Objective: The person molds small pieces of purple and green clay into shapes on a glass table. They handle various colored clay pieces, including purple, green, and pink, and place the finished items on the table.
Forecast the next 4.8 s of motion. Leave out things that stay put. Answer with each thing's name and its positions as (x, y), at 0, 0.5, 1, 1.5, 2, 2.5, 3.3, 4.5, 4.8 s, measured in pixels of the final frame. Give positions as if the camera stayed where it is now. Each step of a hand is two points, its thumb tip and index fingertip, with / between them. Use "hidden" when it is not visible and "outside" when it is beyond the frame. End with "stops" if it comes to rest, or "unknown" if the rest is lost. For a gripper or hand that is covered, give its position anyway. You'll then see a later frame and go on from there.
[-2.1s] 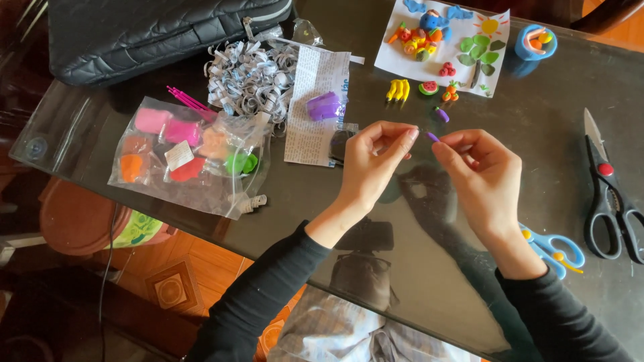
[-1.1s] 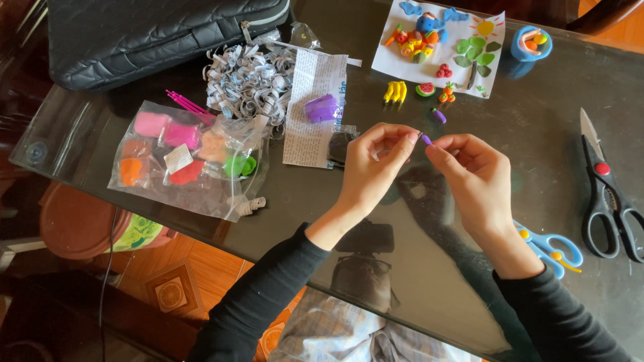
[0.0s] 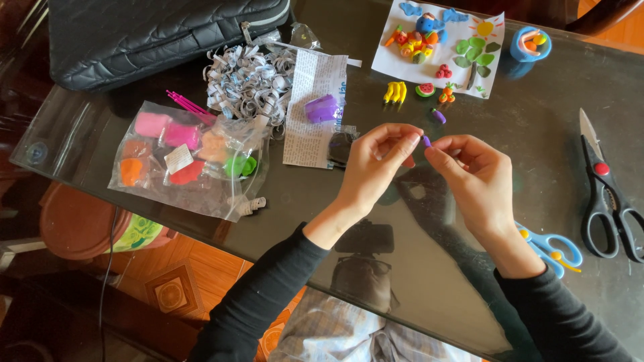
left hand: (420, 138)/(421, 131) (418, 140)/(418, 137) (421, 139)/(424, 130) (426, 142)/(426, 134) (423, 139)/(437, 132) (420, 143)/(434, 137) (428, 140)/(436, 133) (432, 152)/(430, 147) (434, 152)/(432, 146)
right hand: (427, 152)/(432, 149) (426, 154)/(434, 150) (429, 148)/(430, 147) (425, 150)/(428, 151) (436, 153)/(428, 159) (438, 153)/(428, 157) (441, 154)/(433, 158) (437, 145)/(436, 151) (443, 149)/(437, 151)

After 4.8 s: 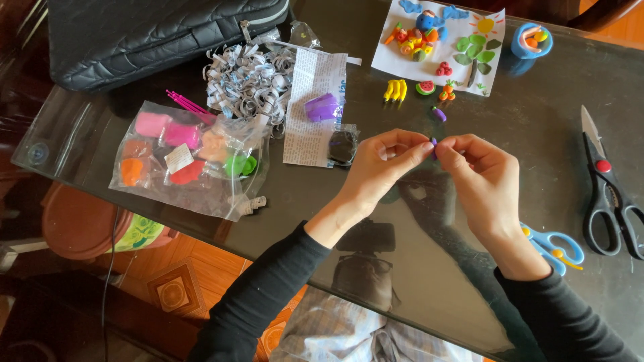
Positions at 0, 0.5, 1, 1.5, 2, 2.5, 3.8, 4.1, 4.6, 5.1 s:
small purple clay eggplant: (434, 144) (436, 151) (432, 141) (423, 136) (423, 132) (430, 140) (429, 142) (423, 142) (417, 138) (410, 134)
left hand: (433, 150)/(431, 144) (434, 152)/(432, 149) (427, 146)/(426, 143) (418, 139)/(423, 143) (420, 138)/(425, 136) (427, 147)/(428, 144) (427, 146)/(425, 141) (423, 139)/(421, 134) (413, 143)/(416, 149) (410, 140)/(408, 145)
right hand: (442, 147)/(437, 149) (442, 143)/(438, 144) (439, 148)/(433, 147) (443, 148)/(438, 136) (437, 155)/(433, 137) (442, 144)/(438, 138) (433, 150)/(434, 155) (428, 158)/(425, 159) (425, 151)/(421, 157) (419, 146)/(416, 150)

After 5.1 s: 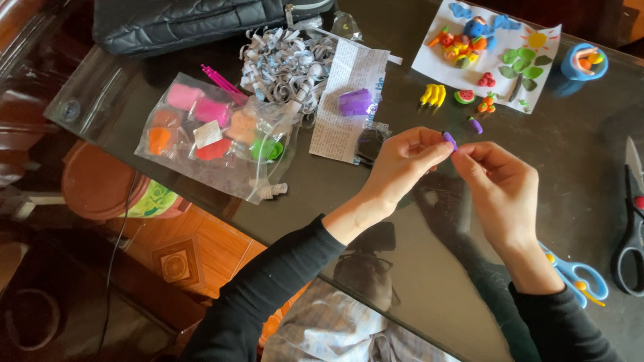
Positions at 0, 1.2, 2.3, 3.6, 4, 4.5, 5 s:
small purple clay eggplant: (451, 141) (431, 122) (430, 123) (478, 138) (479, 141) (477, 139) (475, 145)
left hand: (450, 147)/(447, 152) (432, 132)/(433, 135) (414, 118)/(416, 119) (433, 132)/(434, 136) (431, 133)/(435, 136) (418, 120)/(425, 117) (346, 99)/(355, 87)
right hand: (458, 154)/(455, 158) (451, 143)/(442, 131) (437, 134)/(436, 130) (480, 146)/(483, 144) (485, 146)/(485, 142) (483, 145)/(486, 143) (399, 125)/(400, 122)

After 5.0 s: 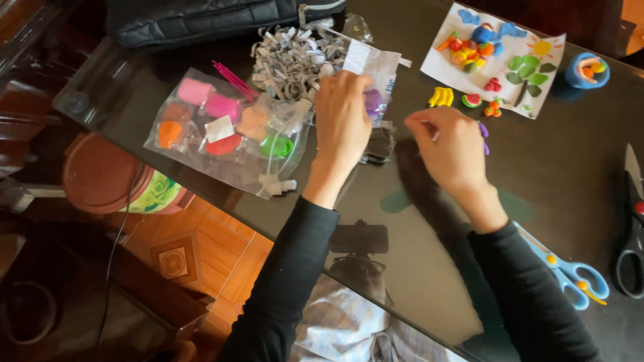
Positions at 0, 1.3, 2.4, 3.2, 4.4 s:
green clay lump in clear wrapper: (277, 147) (277, 147) (335, 157) (331, 161) (317, 163)
left hand: (359, 97)/(368, 86) (235, 173)/(242, 170) (337, 165)/(330, 140) (332, 158)/(326, 149) (308, 159)/(307, 151)
right hand: (409, 124)/(411, 121) (290, 144)/(295, 145) (336, 154)/(340, 155) (333, 151)/(335, 152) (327, 150)/(326, 159)

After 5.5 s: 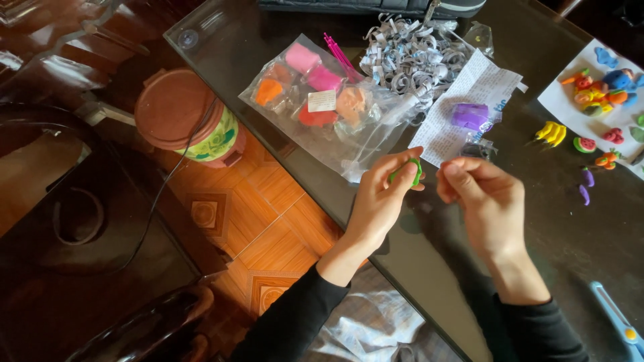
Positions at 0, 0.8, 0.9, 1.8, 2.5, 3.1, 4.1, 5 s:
green clay lump in clear wrapper: (409, 172) (412, 174) (409, 162) (398, 153) (429, 190) hidden (393, 139) (393, 139)
clear zip bag of colored clay: (329, 108) (329, 108) (329, 108) (329, 108) (329, 108) (339, 113) (356, 113) (356, 113)
left hand: (415, 164)/(422, 149) (419, 174)/(414, 143) (382, 163)/(382, 134) (321, 162)/(341, 132) (416, 176)/(438, 193) (414, 151)/(406, 142) (626, 217)/(623, 224) (642, 210)/outside
right hand: (450, 168)/(447, 169) (412, 186)/(410, 186) (413, 156)/(408, 163) (407, 161)/(404, 165) (441, 204)/(439, 197) (489, 196)/(488, 194) outside (635, 215)/(639, 215)

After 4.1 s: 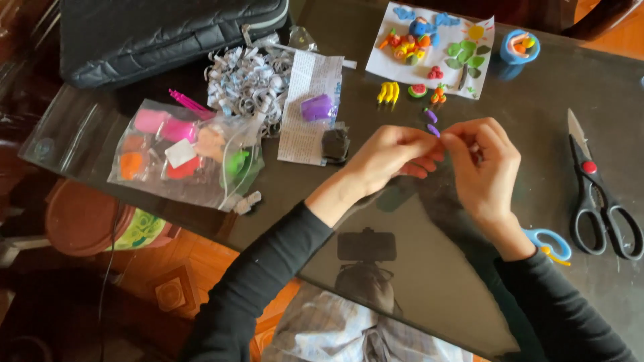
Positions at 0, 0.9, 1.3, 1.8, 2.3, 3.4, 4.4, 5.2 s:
left hand: (436, 140)/(443, 145) (430, 132)/(433, 125) (408, 115)/(414, 116) (414, 119)/(422, 118) (424, 129)/(434, 135) (428, 135)/(435, 128) (425, 133)/(437, 133) (421, 128)/(433, 129)
right hand: (446, 132)/(448, 136) (436, 137)/(435, 136) (465, 127)/(455, 123) (453, 130)/(451, 128) (439, 131)/(439, 129) (441, 134)/(438, 135) (446, 137)/(442, 142) (449, 137)/(441, 140)

